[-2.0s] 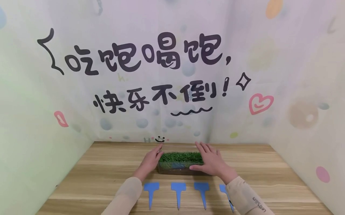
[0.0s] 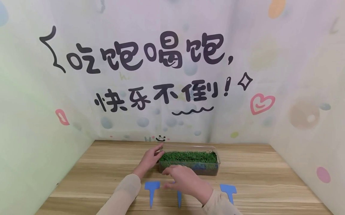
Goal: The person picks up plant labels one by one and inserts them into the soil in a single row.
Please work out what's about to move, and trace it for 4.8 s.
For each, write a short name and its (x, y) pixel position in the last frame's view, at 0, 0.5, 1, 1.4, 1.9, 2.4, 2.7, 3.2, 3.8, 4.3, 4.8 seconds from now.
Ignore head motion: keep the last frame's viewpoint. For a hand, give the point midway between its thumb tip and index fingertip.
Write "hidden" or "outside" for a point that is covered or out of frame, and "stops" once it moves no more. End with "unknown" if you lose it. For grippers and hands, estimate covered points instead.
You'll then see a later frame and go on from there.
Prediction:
blue T-shaped plant label: (152, 190) (152, 190) (152, 190) (152, 190) (152, 186) (154, 189) (156, 191) (167, 176) (172, 154) (173, 147) (173, 146)
right hand: (162, 181) (158, 187) (156, 193) (154, 196) (158, 189) (162, 190) (160, 197) (168, 183) (171, 161) (172, 151) (172, 149)

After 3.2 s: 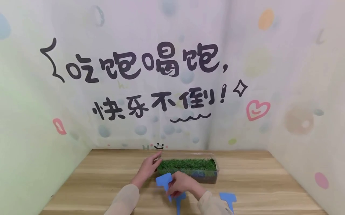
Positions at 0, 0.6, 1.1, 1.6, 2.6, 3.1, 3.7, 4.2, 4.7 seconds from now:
blue T-shaped plant label: (165, 183) (170, 161) (171, 153) (171, 153) (167, 157) (167, 159) stops
right hand: (167, 191) (169, 168) (170, 158) (170, 156) (167, 160) (167, 161) (168, 164) (167, 163) (166, 162)

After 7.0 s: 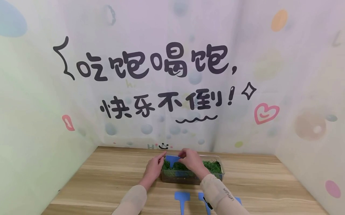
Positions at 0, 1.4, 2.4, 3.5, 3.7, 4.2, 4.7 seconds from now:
right hand: (177, 159) (185, 159) (189, 163) (187, 173) (186, 174) (184, 178) (181, 182)

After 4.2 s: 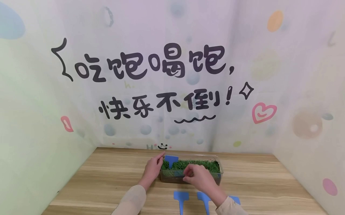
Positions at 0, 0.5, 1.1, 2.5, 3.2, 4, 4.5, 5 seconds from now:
right hand: (182, 178) (180, 182) (178, 186) (174, 197) (173, 200) (176, 201) (181, 203) unknown

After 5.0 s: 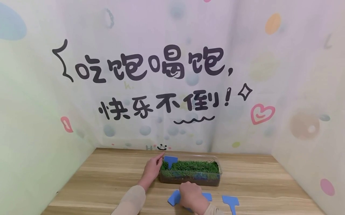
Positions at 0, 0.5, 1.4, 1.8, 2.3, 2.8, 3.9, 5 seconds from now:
blue T-shaped plant label: (177, 199) (179, 200) (180, 181) (180, 174) (180, 165) (179, 157) (182, 157) (185, 161)

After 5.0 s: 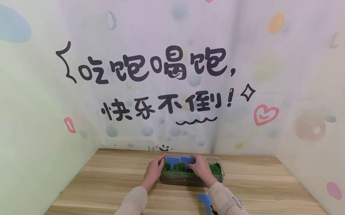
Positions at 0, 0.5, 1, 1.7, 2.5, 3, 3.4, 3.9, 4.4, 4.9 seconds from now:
right hand: (186, 164) (186, 165) (186, 164) (188, 163) (189, 163) (192, 161) (197, 161) (201, 164) (203, 169) (204, 177)

